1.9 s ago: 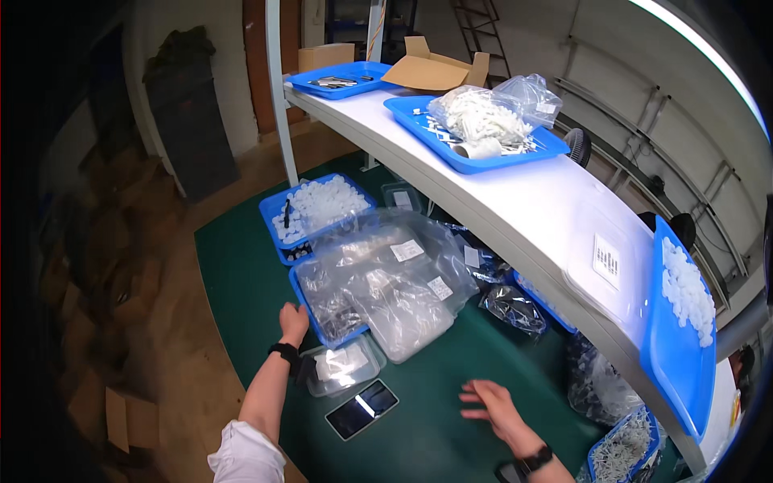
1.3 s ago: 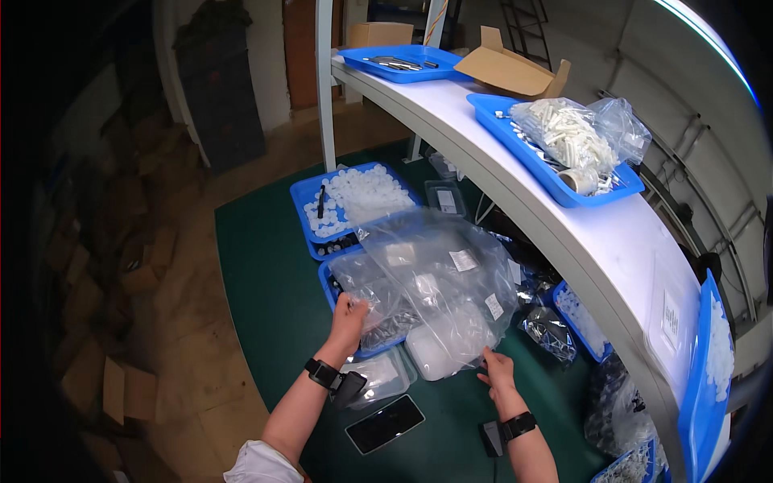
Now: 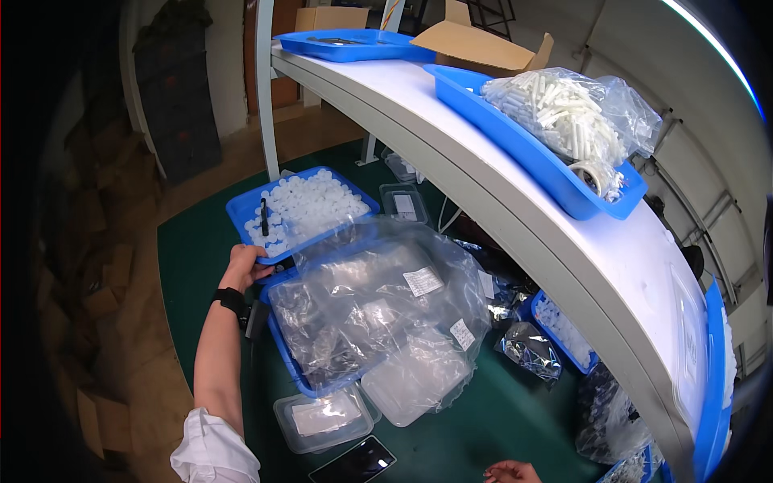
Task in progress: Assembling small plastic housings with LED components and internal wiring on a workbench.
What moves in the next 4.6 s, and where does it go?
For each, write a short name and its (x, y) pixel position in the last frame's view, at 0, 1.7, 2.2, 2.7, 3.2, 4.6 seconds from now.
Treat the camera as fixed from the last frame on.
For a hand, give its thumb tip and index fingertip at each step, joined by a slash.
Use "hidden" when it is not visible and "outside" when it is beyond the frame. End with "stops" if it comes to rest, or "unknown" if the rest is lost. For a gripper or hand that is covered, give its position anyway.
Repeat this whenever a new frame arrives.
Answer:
blue tray of white plastic caps: (303, 214) outside outside outside outside outside
black pen: (265, 217) hidden outside outside outside outside

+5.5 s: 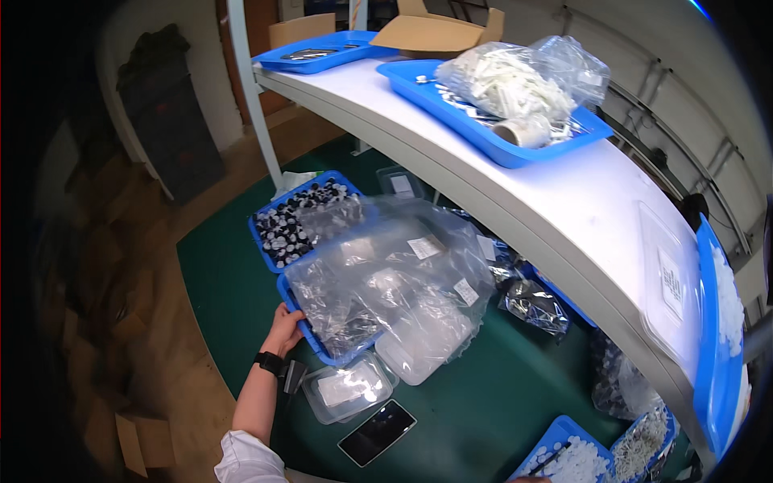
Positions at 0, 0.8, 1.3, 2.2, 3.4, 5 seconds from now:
blue tray of wired black LED parts: (338, 304) (331, 310) (325, 310) (308, 313) (267, 446) outside
bunch of clear plastic bags: (389, 272) (389, 272) (377, 262) (375, 242) (372, 254) (372, 254)
left hand: (306, 315)/(304, 304) (303, 324)/(307, 298) (285, 327)/(287, 300) (277, 340)/(275, 308) outside/(234, 460) outside
right hand: outside (374, 366)/(390, 320) (356, 332)/(356, 318) (377, 290)/(374, 280) outside outside

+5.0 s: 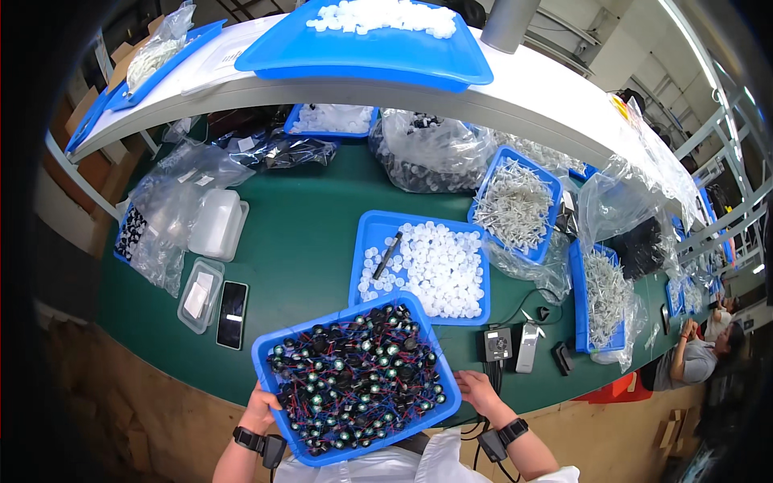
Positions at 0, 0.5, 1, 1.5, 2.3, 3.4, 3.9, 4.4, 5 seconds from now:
blue tray of white plastic caps: (422, 267) (425, 267) (391, 343) (392, 371) (394, 368) (378, 356) (324, 352) stops
blue tray of wired black LED parts: (355, 377) (323, 360) (306, 276) (331, 271) (287, 318) (312, 297) (399, 298) (405, 295) (410, 264)
black pen: (388, 255) (390, 256) (339, 350) (344, 368) (350, 365) hidden (294, 341) stops
left hand: (279, 406)/(287, 368) (252, 408)/(254, 372) (231, 319)/(242, 289) (263, 309)/(268, 280) (254, 385)/(257, 360) (271, 371)/(272, 344) (357, 363)/(353, 328) (377, 362)/(374, 333) (396, 329)/(396, 318)
right hand: (461, 376)/(453, 376) (442, 316)/(440, 315) (413, 389)/(413, 386) (425, 432)/(432, 434) (461, 331)/(471, 323) (427, 328)/(434, 330) (463, 338)/(438, 334) (463, 317)/(443, 319) (480, 288)/(447, 291)

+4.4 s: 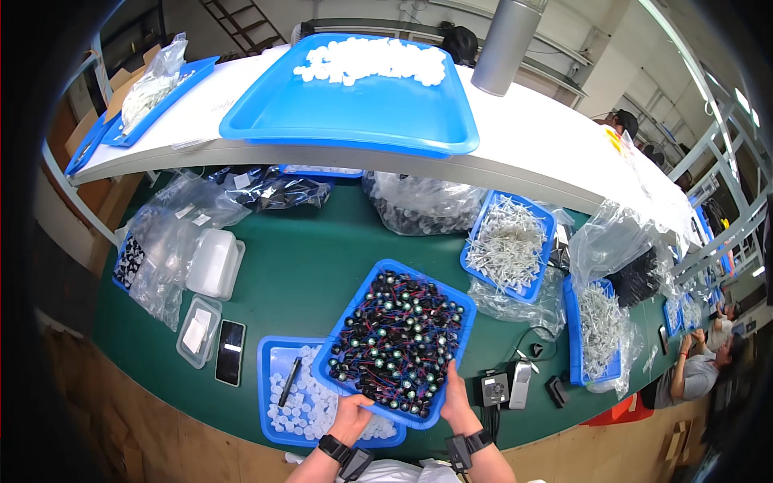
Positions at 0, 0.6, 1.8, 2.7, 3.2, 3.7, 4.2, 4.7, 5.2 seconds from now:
blue tray of white plastic caps: (316, 396) (316, 396) (329, 393) (314, 410) (346, 400) (364, 385) stops
blue tray of wired black LED parts: (396, 341) (401, 310) (395, 324) (396, 293) (389, 278) stops
black pen: (290, 382) (290, 382) (291, 381) (276, 399) (313, 391) (329, 389) stops
left hand: (370, 403)/(367, 374) (388, 371)/(388, 360) (264, 405)/(260, 404) (252, 421)/(244, 415) (286, 415)/(278, 409) (149, 318)/(147, 316) (141, 311)/(140, 311) (141, 303)/(142, 304) (149, 309)/(148, 308)
right hand: (453, 360)/(435, 360) (470, 332)/(438, 334) (416, 377)/(409, 370) (371, 340)/(370, 337) (393, 359)/(385, 353) (426, 364)/(425, 369) (431, 383)/(431, 383) (428, 375)/(428, 376) (419, 373)/(415, 374)

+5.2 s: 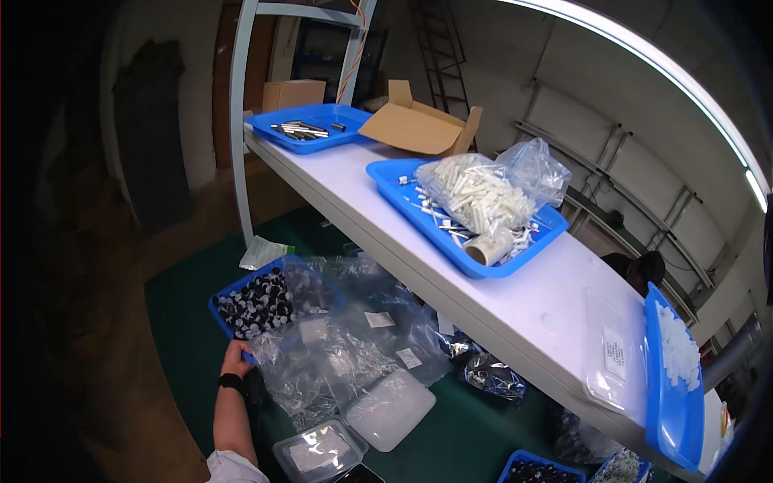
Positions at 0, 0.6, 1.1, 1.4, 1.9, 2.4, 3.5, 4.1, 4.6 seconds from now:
blue tray of wired black LED parts: (543, 473) (543, 473) (543, 473) (543, 473) (543, 473) (543, 473) outside outside outside
blue tray of black-and-white housings: (273, 302) (234, 304) (211, 343) (239, 415) outside outside (462, 446) (462, 452) (474, 454)
left hand: (246, 348)/(245, 345) (224, 355)/(223, 332) (191, 400)/(186, 363) (208, 470)/(198, 428) outside outside outside outside outside

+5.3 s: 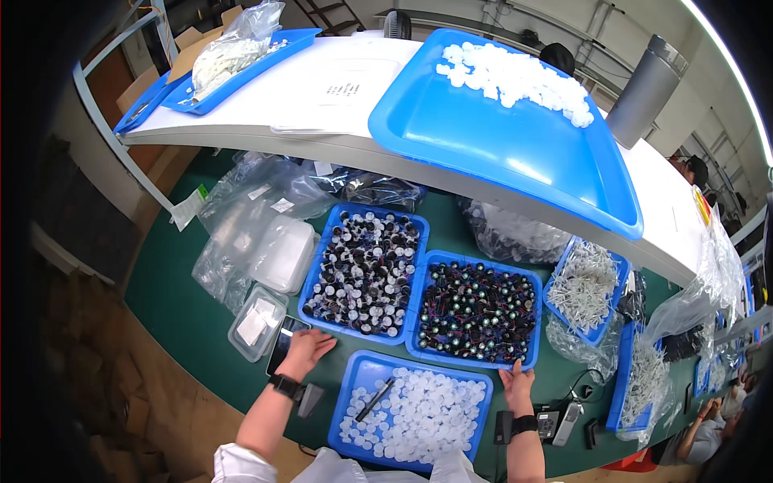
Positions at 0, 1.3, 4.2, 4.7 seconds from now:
left hand: (319, 336)/(320, 330) (331, 480)/(326, 473) (330, 404)/(327, 400) (343, 380)/(345, 376)
right hand: (518, 359)/(518, 360) (391, 404)/(382, 394) unknown

